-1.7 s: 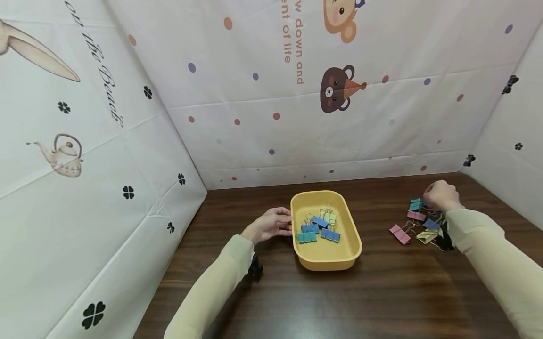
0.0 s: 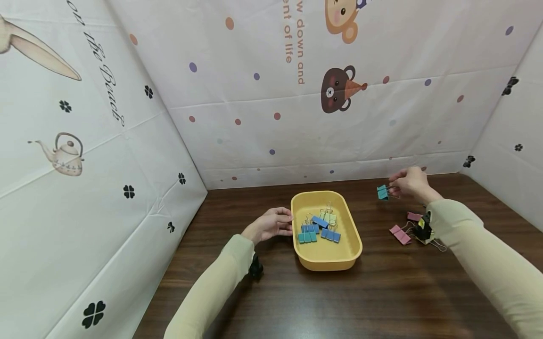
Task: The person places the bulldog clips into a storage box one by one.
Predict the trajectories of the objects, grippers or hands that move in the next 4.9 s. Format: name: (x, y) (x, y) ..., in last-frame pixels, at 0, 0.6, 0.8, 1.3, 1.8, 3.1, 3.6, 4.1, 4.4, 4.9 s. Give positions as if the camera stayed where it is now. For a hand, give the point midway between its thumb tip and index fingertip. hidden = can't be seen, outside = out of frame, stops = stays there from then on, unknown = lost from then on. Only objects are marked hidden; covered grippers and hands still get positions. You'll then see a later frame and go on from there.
teal binder clip: (383, 192) (362, 190) (356, 191) (339, 199) (337, 217) stops
right hand: (396, 181) (374, 180) (368, 181) (348, 188) (353, 186) (446, 203) (443, 201) unknown

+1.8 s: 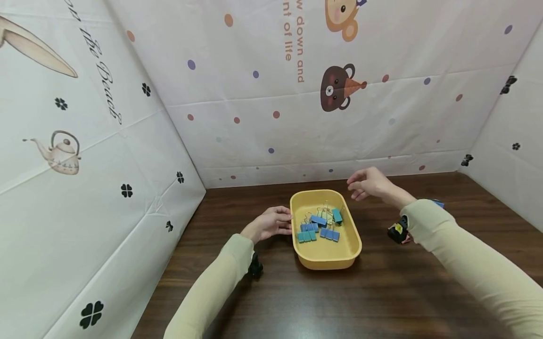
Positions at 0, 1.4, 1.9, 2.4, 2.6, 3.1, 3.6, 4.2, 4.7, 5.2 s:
small blue binder clip: (439, 203) (439, 203) (430, 203) (428, 204) (427, 204) (424, 202) (407, 192) (380, 184) (356, 186) (337, 196)
right hand: (352, 185) (444, 202) (441, 200) unknown

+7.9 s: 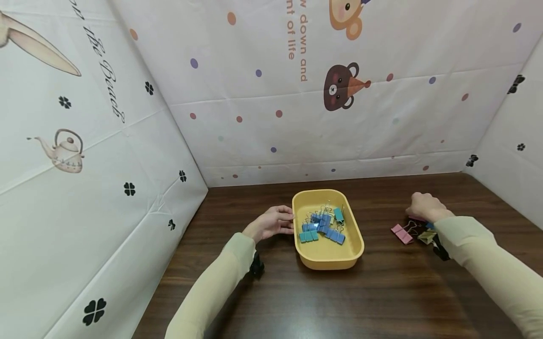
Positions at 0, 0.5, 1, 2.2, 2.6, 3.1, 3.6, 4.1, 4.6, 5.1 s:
small pink binder clip: (416, 218) hidden hidden hidden hidden (337, 215) (336, 224) stops
large pink binder clip: (401, 234) (401, 234) (401, 234) (401, 234) (401, 234) (401, 234) (401, 234) (401, 234) (399, 231) (394, 224)
right hand: (419, 209) (410, 206) (394, 196) (355, 191) (340, 195) (336, 198) (373, 204) (401, 233) (406, 229) (399, 228)

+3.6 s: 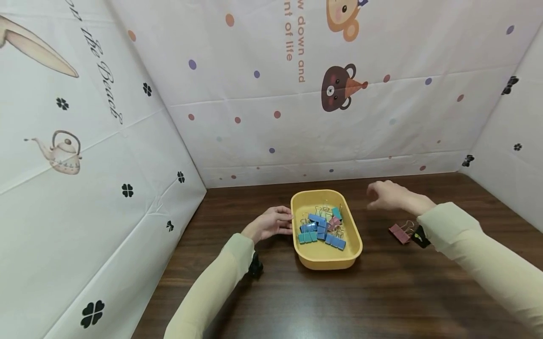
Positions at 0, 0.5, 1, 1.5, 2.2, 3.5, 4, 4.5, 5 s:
large pink binder clip: (399, 234) (399, 234) (396, 230) (392, 223) (379, 212) (336, 199) (328, 201) (322, 229) (322, 229)
right hand: (371, 203) (398, 233) (404, 228) (397, 228) (378, 215) (335, 201) (326, 203) (337, 197) (393, 193)

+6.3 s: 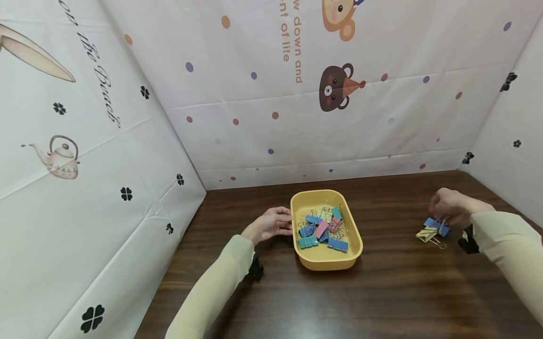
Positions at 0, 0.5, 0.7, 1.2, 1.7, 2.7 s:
large blue binder clip: (437, 227) (435, 224) (434, 224) (423, 214) (406, 207) (369, 203)

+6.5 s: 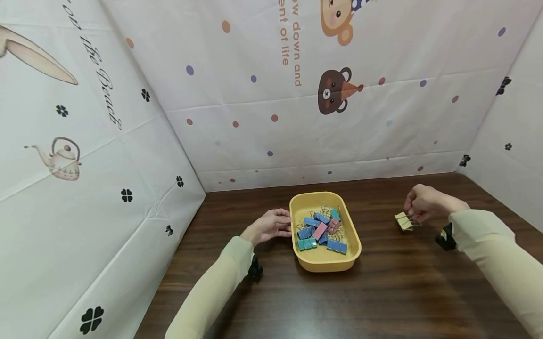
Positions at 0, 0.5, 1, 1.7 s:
yellow binder clip: (404, 221) (390, 213) (373, 205) (346, 204)
right hand: (415, 211) (402, 205) (382, 197) (354, 193)

